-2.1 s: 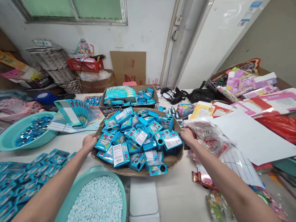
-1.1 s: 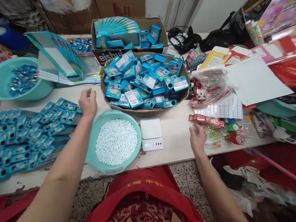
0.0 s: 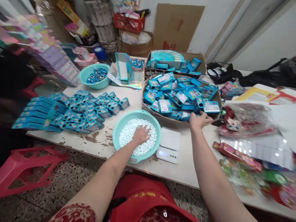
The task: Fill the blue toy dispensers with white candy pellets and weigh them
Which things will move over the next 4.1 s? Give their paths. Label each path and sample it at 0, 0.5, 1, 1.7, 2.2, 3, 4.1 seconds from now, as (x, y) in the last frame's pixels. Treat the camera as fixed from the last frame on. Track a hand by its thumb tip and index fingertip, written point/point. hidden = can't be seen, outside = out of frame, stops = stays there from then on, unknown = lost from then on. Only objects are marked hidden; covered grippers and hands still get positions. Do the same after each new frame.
blue toy candy dispenser: hidden (197, 132) (151, 146) (147, 136) (146, 136) (145, 135) (156, 136)
left hand: (150, 135)/(151, 129) (145, 136)/(142, 135) (136, 121)/(137, 125) (142, 117)/(140, 121) (140, 115)/(141, 121) (139, 117)/(141, 122) (142, 129)/(139, 133)
right hand: (194, 114)/(201, 113) (204, 132)/(207, 127) (148, 146)/(154, 140) (143, 137)/(145, 131) (142, 136)/(145, 129) (141, 136)/(144, 129) (151, 137)/(156, 132)

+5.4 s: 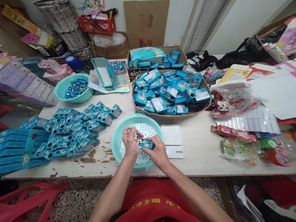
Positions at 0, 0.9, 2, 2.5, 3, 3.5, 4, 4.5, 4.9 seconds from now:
blue toy candy dispenser: (147, 144) (148, 138) (160, 137) (147, 143) (145, 142) (147, 142) (178, 130) stops
left hand: (136, 125)/(134, 128) (138, 121)/(140, 129) unknown
right hand: (143, 145)/(145, 138) (145, 142)/(147, 134) (157, 140)/(159, 132) (144, 144)/(144, 137) (143, 144)/(143, 136) (149, 145)/(151, 137) (177, 130)/(179, 125) (184, 130)/(186, 125) (192, 136)/(192, 134)

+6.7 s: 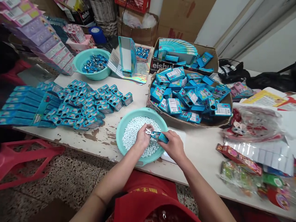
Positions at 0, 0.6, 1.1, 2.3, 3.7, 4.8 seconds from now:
blue toy candy dispenser: (160, 137) (172, 140) (186, 140) (188, 141) (107, 118) (110, 117)
blue toy candy dispenser: (174, 106) (174, 106) (174, 106) (175, 176) (183, 168) (151, 142)
left hand: (146, 123)/(149, 125) (153, 123)/(154, 126) (154, 127)/(153, 124) (151, 142)/(152, 137) (116, 119)/(112, 113) (146, 124)/(145, 126)
right hand: (159, 140)/(159, 134) (171, 144)/(173, 139) (183, 142)/(187, 138) (173, 172)/(172, 165) (186, 163)/(187, 159) (148, 143)/(150, 138)

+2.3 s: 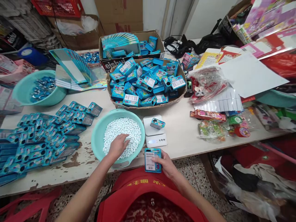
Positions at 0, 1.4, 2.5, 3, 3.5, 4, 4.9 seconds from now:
blue toy candy dispenser: (158, 124) (76, 139) (81, 135) stops
blue toy candy dispenser: (153, 160) (157, 150) (123, 142) (123, 140) stops
left hand: (129, 141)/(130, 136) (85, 136)/(78, 132) (107, 128)/(110, 130) (105, 125)/(108, 128) (108, 123)/(111, 128) (105, 123)/(109, 127) (118, 139)/(117, 137)
right hand: (152, 158)/(152, 152) (159, 144)/(163, 140) (121, 144)/(122, 138) (119, 144)/(120, 137) (120, 142)/(122, 135) (118, 141)/(120, 134) (122, 141)/(124, 133)

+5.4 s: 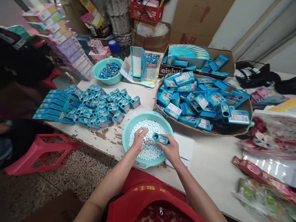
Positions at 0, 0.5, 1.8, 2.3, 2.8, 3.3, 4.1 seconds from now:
blue toy candy dispenser: (160, 139) (155, 141) (156, 135) (162, 137) (189, 143) stops
blue toy candy dispenser: (173, 110) (173, 110) (173, 110) (173, 110) (175, 109) (174, 125) (160, 157)
left hand: (149, 129)/(148, 132) (149, 119)/(147, 126) (151, 112)/(150, 120) (148, 114)/(149, 122) (181, 115)/(174, 105) (175, 133)/(171, 120) (155, 145)/(155, 145)
right hand: (156, 142)/(160, 136) (150, 142)/(154, 136) (152, 136)/(156, 130) (161, 139)/(164, 132) (189, 142)/(193, 141) (182, 143)/(192, 133) (159, 159)/(162, 152)

